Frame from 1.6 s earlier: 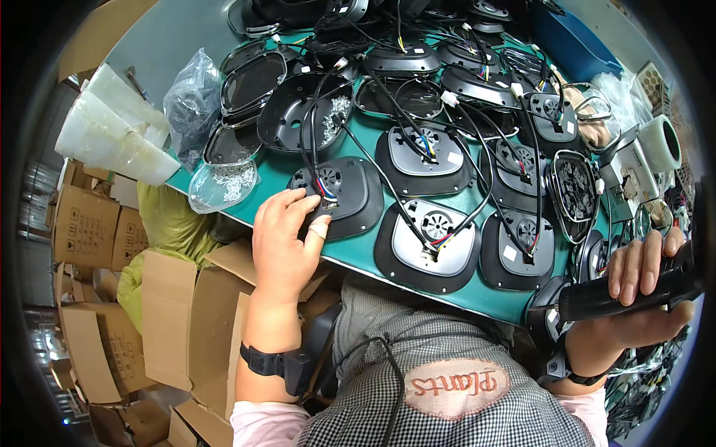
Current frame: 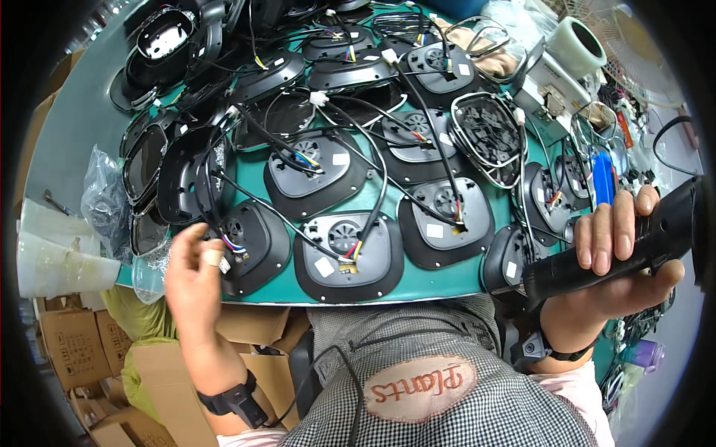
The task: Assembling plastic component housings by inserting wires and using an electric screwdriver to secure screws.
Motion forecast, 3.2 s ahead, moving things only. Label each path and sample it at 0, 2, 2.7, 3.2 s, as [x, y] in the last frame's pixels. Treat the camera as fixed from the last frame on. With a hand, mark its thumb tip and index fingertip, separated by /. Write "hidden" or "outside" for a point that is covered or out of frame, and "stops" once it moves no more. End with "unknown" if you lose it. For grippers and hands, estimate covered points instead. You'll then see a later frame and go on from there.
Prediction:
black electric screwdriver: [619, 248] [633, 263] [626, 233] [590, 173]
right hand: [681, 280]/[644, 191] [679, 289]/[655, 220] [638, 221]/[636, 204] [584, 186]/[598, 158]

